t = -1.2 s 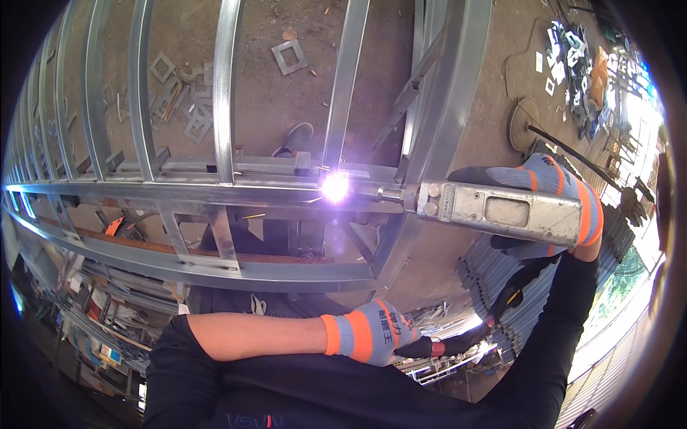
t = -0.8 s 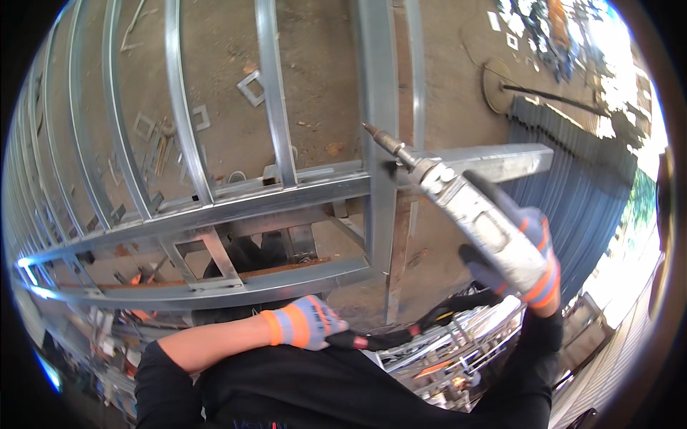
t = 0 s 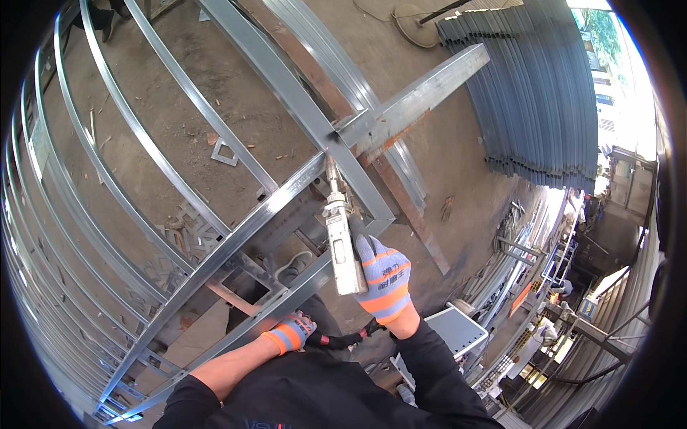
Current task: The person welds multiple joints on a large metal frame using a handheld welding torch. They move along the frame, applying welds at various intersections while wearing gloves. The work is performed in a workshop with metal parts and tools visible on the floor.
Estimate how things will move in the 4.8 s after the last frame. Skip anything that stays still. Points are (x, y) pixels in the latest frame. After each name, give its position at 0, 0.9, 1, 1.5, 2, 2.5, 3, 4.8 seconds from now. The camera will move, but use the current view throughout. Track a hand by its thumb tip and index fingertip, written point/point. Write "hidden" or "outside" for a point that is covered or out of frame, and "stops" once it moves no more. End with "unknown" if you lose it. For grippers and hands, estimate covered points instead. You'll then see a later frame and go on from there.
right hand: (343, 273)/(352, 235) (333, 271)/(347, 228) (334, 270)/(348, 228) (333, 271)/(349, 227) (335, 272)/(353, 225) (343, 275)/(359, 228) (338, 288)/(363, 233) (340, 270)/(354, 227)

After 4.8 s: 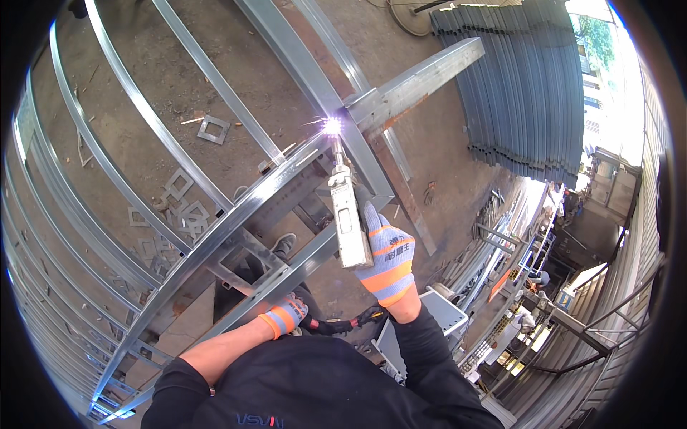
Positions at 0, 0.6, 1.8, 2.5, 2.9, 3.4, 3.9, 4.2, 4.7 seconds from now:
silver handheld welding torch: (347, 212) (355, 219) (392, 175) (380, 184) (381, 185) (385, 185) (401, 186) (388, 179) (377, 187)
black torch cable with red bands: (334, 328) (333, 327) (425, 275) (419, 279) (418, 280) (420, 280) (424, 279) (420, 280) (414, 282)
left hand: (297, 314)/(295, 311) (296, 314)/(296, 311) (320, 298)/(316, 297) (310, 300)/(307, 299) (318, 299)/(313, 299) (317, 299)/(314, 300) (322, 301)/(317, 301) (321, 300)/(317, 299) (306, 293)/(303, 292)
right hand: (345, 246)/(361, 203) (357, 251)/(371, 212) (399, 206)/(398, 158) (388, 213)/(393, 169) (388, 217)/(391, 172) (389, 216)/(392, 170) (405, 215)/(409, 178) (394, 213)/(398, 164) (380, 233)/(391, 177)

